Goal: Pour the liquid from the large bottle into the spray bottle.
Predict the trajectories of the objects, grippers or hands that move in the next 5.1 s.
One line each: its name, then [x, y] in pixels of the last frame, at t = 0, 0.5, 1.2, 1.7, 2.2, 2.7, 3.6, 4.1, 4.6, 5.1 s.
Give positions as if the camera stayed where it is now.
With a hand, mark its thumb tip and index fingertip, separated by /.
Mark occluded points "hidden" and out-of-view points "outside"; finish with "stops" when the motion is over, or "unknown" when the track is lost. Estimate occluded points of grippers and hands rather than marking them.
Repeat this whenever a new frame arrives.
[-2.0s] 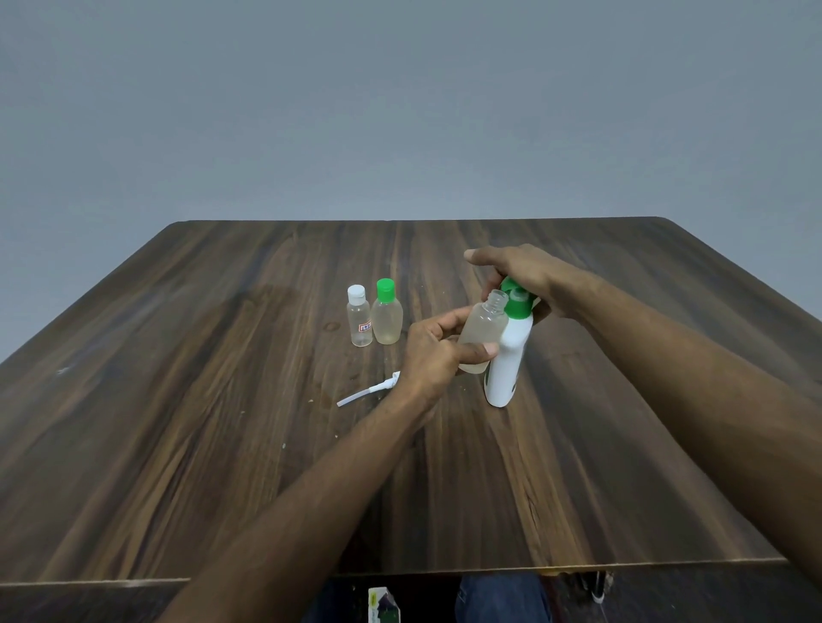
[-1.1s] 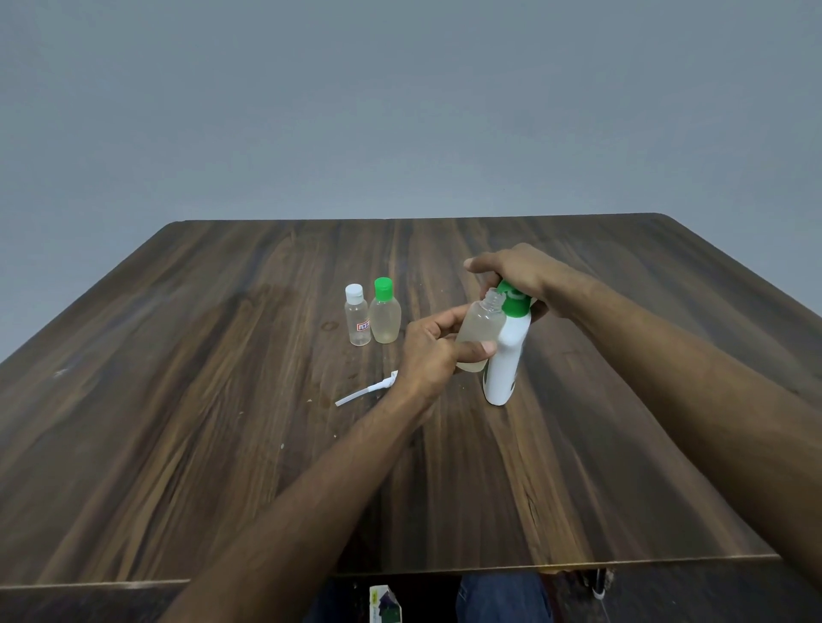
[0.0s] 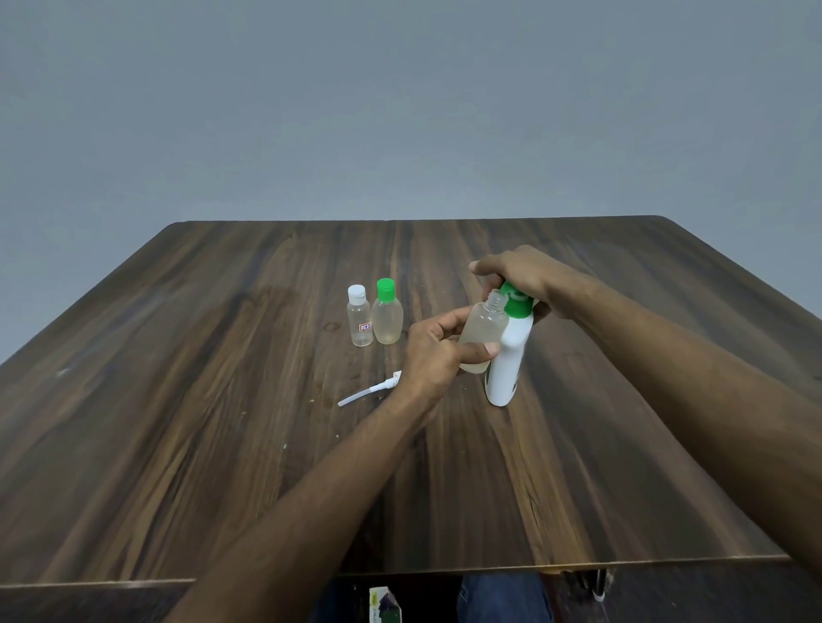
right hand: [468, 265]/[490, 287] [471, 266]/[485, 288] [468, 260]/[490, 289] [466, 262]/[487, 291] [467, 264]/[488, 289] [466, 264]/[488, 287] [476, 270]/[486, 291] [484, 274]/[489, 291] [479, 273]/[486, 291] [474, 267]/[486, 290]

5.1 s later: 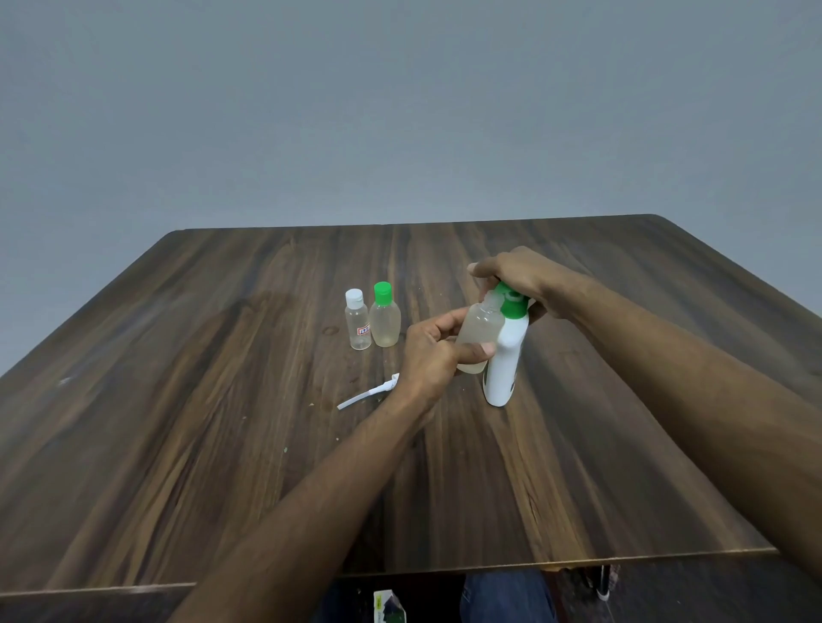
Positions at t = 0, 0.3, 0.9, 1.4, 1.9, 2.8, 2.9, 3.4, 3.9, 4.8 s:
right hand: [470, 268]/[482, 291] [460, 255]/[483, 292] [461, 260]/[481, 294] [463, 260]/[480, 294] [465, 265]/[479, 292] [459, 262]/[480, 291] [462, 264]/[481, 290] [459, 264]/[485, 289] [458, 256]/[482, 290] [458, 255]/[481, 291]

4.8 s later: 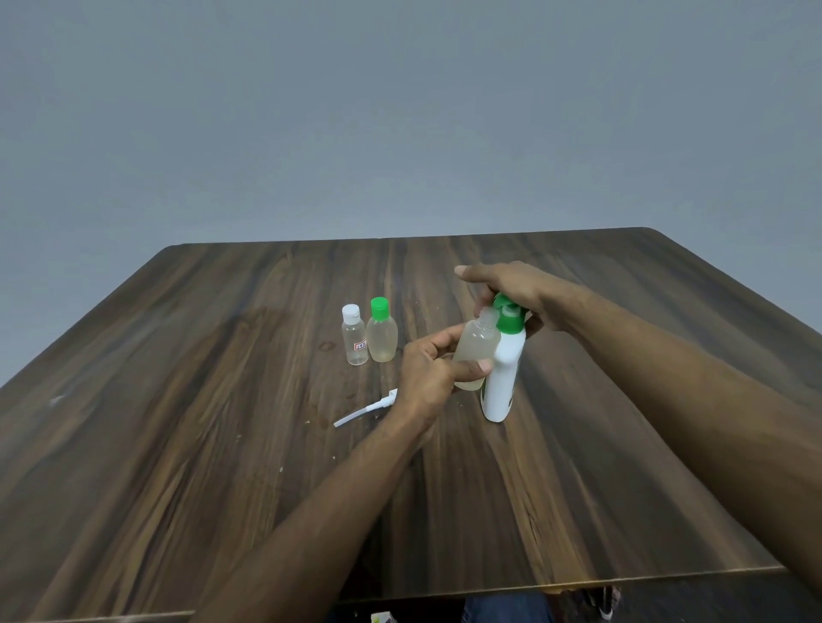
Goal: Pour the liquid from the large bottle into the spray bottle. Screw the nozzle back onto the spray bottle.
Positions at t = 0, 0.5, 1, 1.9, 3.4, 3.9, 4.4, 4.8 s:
small translucent spray bottle: [475, 351] [477, 351] [476, 351] [477, 351] [346, 379] [307, 399] [331, 393] [345, 398]
white spray nozzle with dip tube: [369, 409] [369, 409] [369, 409] [369, 409] [369, 409] [378, 380] [367, 309] [367, 314]
left hand: [490, 366]/[482, 327] [492, 366]/[482, 328] [491, 367]/[482, 329] [490, 368]/[484, 328] [366, 402]/[351, 359] [329, 416]/[311, 373] [352, 409]/[334, 368] [366, 419]/[351, 371]
right hand: [453, 271]/[477, 306] [455, 265]/[478, 306] [452, 262]/[477, 304] [458, 272]/[480, 303] [399, 367]/[394, 366] [398, 387]/[405, 391] [385, 293]/[386, 295] [381, 296]/[383, 299]

